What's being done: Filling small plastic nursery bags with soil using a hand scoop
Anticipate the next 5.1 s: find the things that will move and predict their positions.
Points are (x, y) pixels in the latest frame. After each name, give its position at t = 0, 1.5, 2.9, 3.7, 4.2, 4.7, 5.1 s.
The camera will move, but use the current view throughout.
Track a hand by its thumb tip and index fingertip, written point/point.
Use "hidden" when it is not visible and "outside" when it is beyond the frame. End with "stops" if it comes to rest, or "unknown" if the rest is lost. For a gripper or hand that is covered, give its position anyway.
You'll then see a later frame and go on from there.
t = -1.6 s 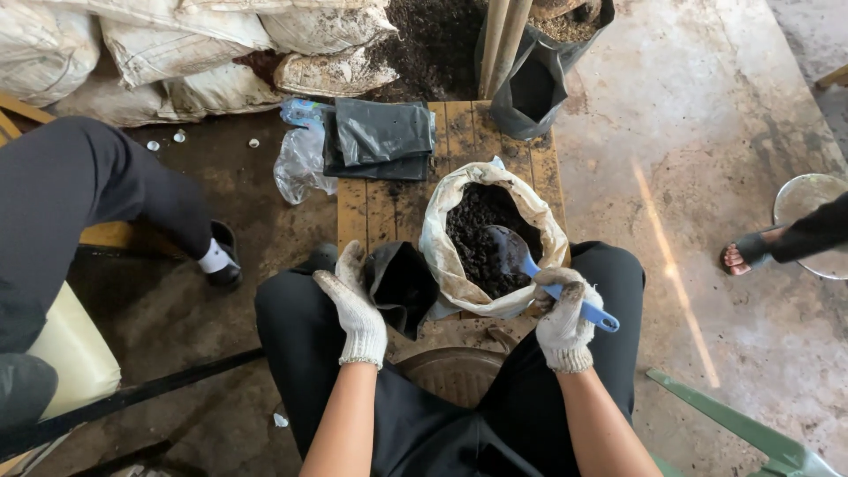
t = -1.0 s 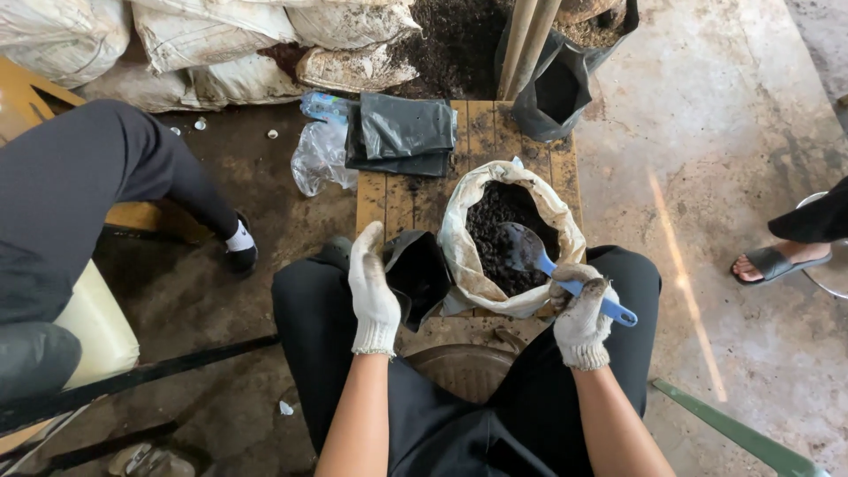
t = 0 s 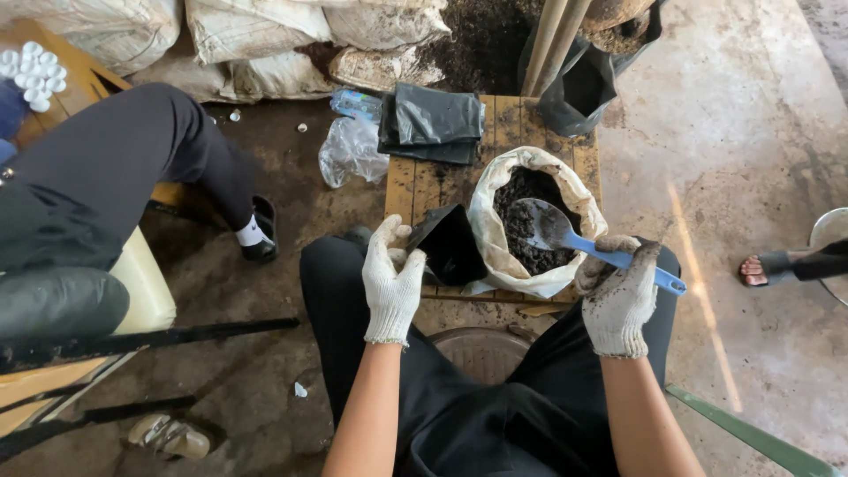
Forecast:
blue plastic scoop: (591, 246) (466, 259) (462, 259) (470, 253) (480, 250) (472, 267) (597, 248)
left hand: (417, 251)/(397, 219) (402, 247)/(391, 216) (367, 230)/(389, 213) (396, 223)/(397, 203) (384, 224)/(386, 199) (397, 232)/(391, 204) (387, 229)/(410, 205)
right hand: (651, 243)/(605, 248) (460, 243)/(465, 256) (452, 257)/(454, 242) (471, 265)/(465, 253) (478, 252)/(468, 242) (467, 269)/(458, 248) (628, 252)/(605, 247)

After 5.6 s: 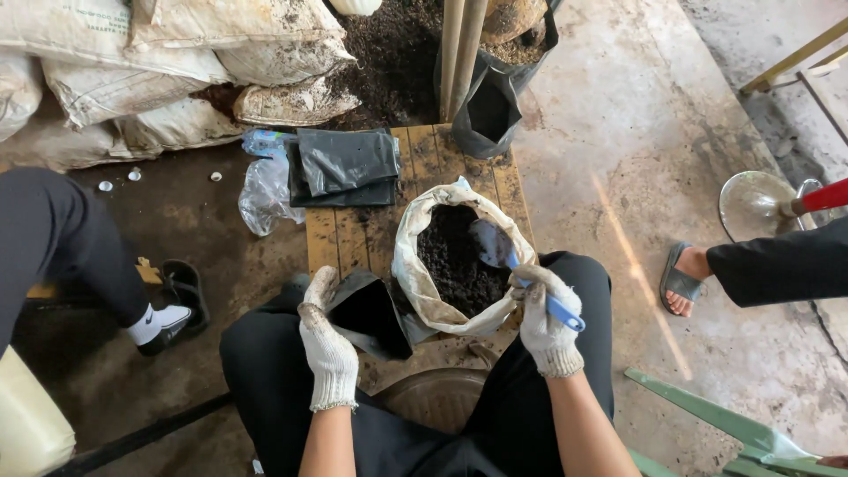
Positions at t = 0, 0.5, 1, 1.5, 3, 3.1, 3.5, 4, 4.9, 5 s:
blue plastic scoop: (522, 272) (509, 270) (503, 276) (516, 270) (401, 349) stops
left hand: (315, 298)/(320, 268) (320, 277)/(321, 263) (324, 294)/(313, 265) (302, 302)/(302, 270) (287, 316)/(302, 271) (288, 315)/(303, 270) (288, 311)/(304, 268) (315, 301)/(313, 261) (298, 305)/(314, 264) (296, 304)/(312, 264)
right hand: (539, 277)/(513, 270) (521, 275)/(503, 274) (514, 277)/(495, 276) (540, 271)/(521, 271) (393, 351)/(375, 335) (394, 353)/(378, 336) (398, 362)/(389, 335) (396, 358)/(391, 342) stops

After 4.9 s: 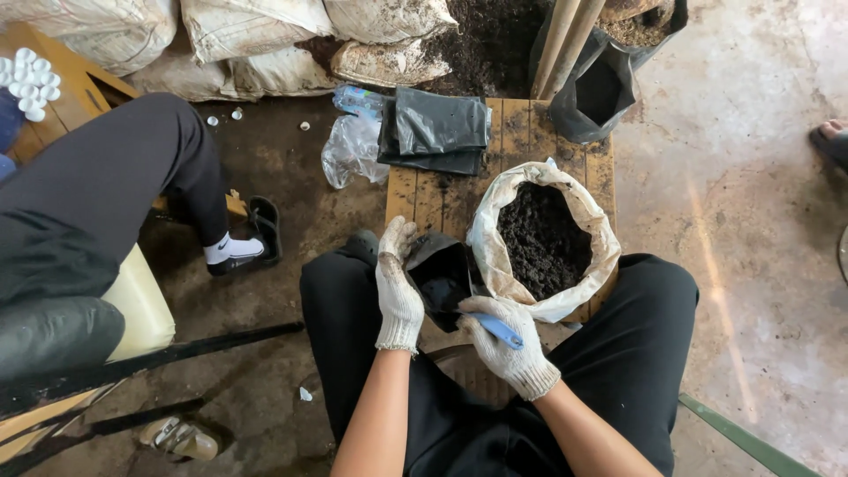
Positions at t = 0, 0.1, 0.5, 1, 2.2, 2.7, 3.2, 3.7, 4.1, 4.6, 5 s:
blue plastic scoop: (474, 315) (473, 315) (475, 308) (472, 305) (482, 314) (481, 314) (471, 306) (461, 289) (453, 281) (451, 285) (457, 281)
left hand: (384, 252)/(398, 219) (383, 251)/(397, 219) (383, 249)/(399, 220) (385, 248)/(400, 219) (374, 260)/(400, 222) (365, 266)/(385, 233) (368, 256)/(393, 221) (365, 269)/(387, 231) (357, 259)/(358, 232) (392, 238)/(368, 223) (381, 241)/(382, 220)
right hand: (465, 317)/(462, 305) (467, 317)/(463, 305) (465, 307)/(461, 293) (461, 303)/(457, 287) (465, 327)/(466, 304) (465, 312)/(466, 300) (455, 305)/(456, 300) (426, 282)/(442, 283) (431, 278)/(436, 274) (433, 277)/(437, 272) (433, 275)/(440, 265)

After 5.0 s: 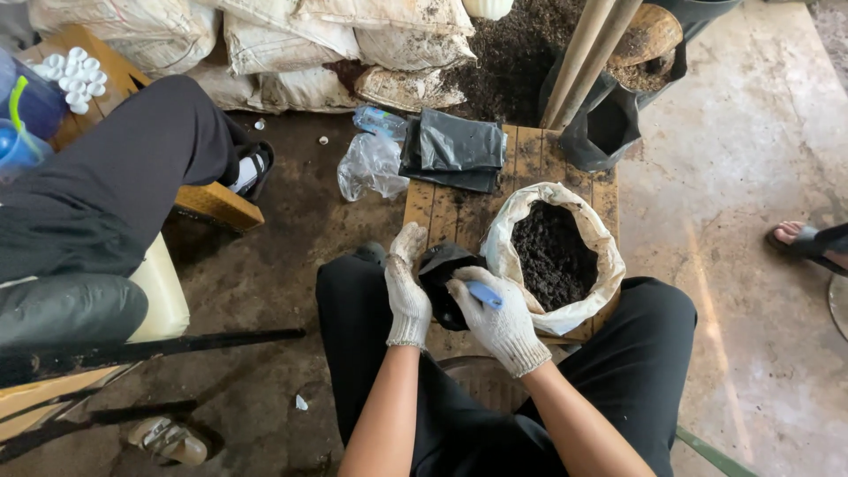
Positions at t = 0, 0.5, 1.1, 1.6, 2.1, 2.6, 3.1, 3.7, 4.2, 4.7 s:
blue plastic scoop: (473, 288) (482, 290) (604, 291) (596, 309) (532, 337) (521, 327) (524, 323) (530, 322) (527, 321) (510, 325)
small black nursery bag: (448, 281) (447, 281) (460, 284) (467, 275) (449, 252) (457, 242) (480, 249) (491, 233) (482, 242) (479, 251)
left hand: (403, 245)/(404, 227) (417, 241)/(413, 224) (430, 269)/(422, 235) (469, 310)/(460, 293) (460, 281)/(446, 271) (466, 283)/(453, 274) (482, 261)/(471, 252) (506, 255)/(495, 244) (492, 262)/(480, 249) (494, 295)/(481, 283)
right hand: (451, 280)/(456, 272) (461, 284)/(460, 270) (621, 285)/(601, 281) (626, 304)/(595, 303) (522, 333)/(513, 324) (515, 317)/(500, 312) (514, 315)/(502, 311) (518, 314)/(505, 307) (519, 314)/(507, 307) (499, 318)/(489, 301)

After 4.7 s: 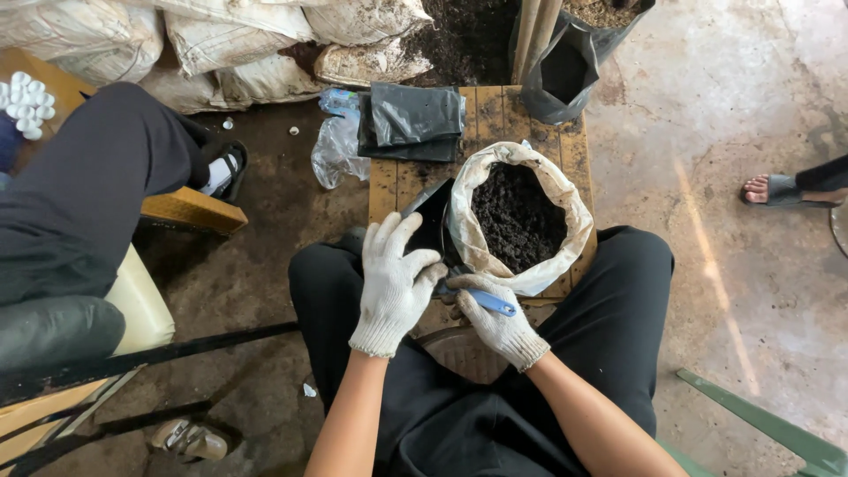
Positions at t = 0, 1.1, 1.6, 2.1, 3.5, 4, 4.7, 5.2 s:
blue plastic scoop: (472, 295) (451, 281) (459, 287) (445, 282) (473, 271) (532, 250) (558, 226) (549, 234)
small black nursery bag: (431, 225) (416, 253) (428, 267) (415, 267) (421, 254) stops
left hand: (451, 268)/(437, 257) (392, 252)/(380, 250) (400, 240)/(394, 238) (353, 236)/(375, 229) (387, 240)/(373, 224) (374, 242)/(362, 220) (392, 232)/(387, 212) (380, 236)/(380, 216)
right hand: (459, 290)/(449, 274) (435, 274)/(431, 267) (442, 278)/(440, 275) (427, 272)/(424, 266) (442, 271)/(458, 259) (561, 235)/(528, 241) (577, 222)/(552, 219) (565, 230)/(542, 230)

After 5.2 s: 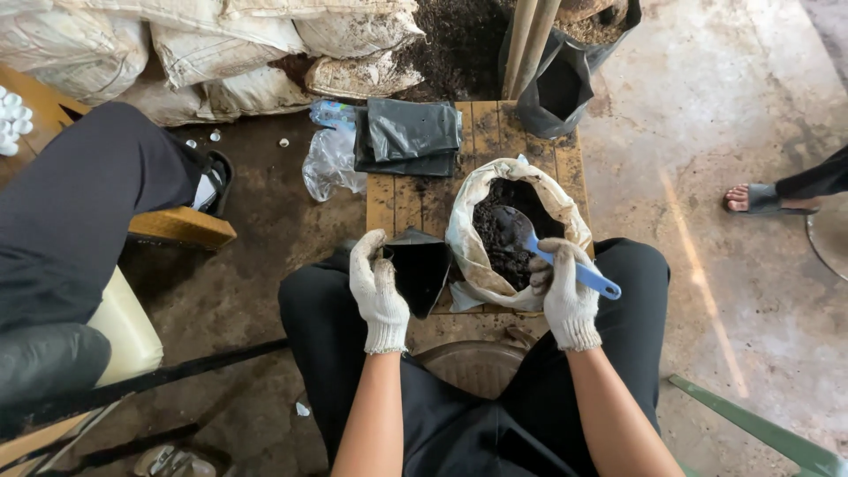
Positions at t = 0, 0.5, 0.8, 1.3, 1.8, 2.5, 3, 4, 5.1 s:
blue plastic scoop: (549, 250) (563, 270) (494, 297) (449, 339) (475, 331) (458, 333) (464, 301) (459, 301) (446, 328)
small black nursery bag: (415, 273) (410, 280) (410, 280) (410, 268) (423, 293) (413, 305) (416, 284) stops
left hand: (380, 256)/(378, 234) (359, 280)/(347, 244) (358, 293)/(333, 263) (382, 277)/(356, 257) (429, 323)/(413, 309) (358, 306)/(351, 277) (349, 285)/(351, 261) (363, 275)/(362, 251) (353, 280)/(361, 257)
right hand: (565, 247)/(541, 246) (577, 258)/(558, 255) (505, 289)/(486, 285) (448, 346)/(429, 319) (458, 331)/(455, 310) (447, 330)/(447, 319) (446, 298)/(446, 295) (448, 297)/(445, 292) (433, 319)/(426, 311)

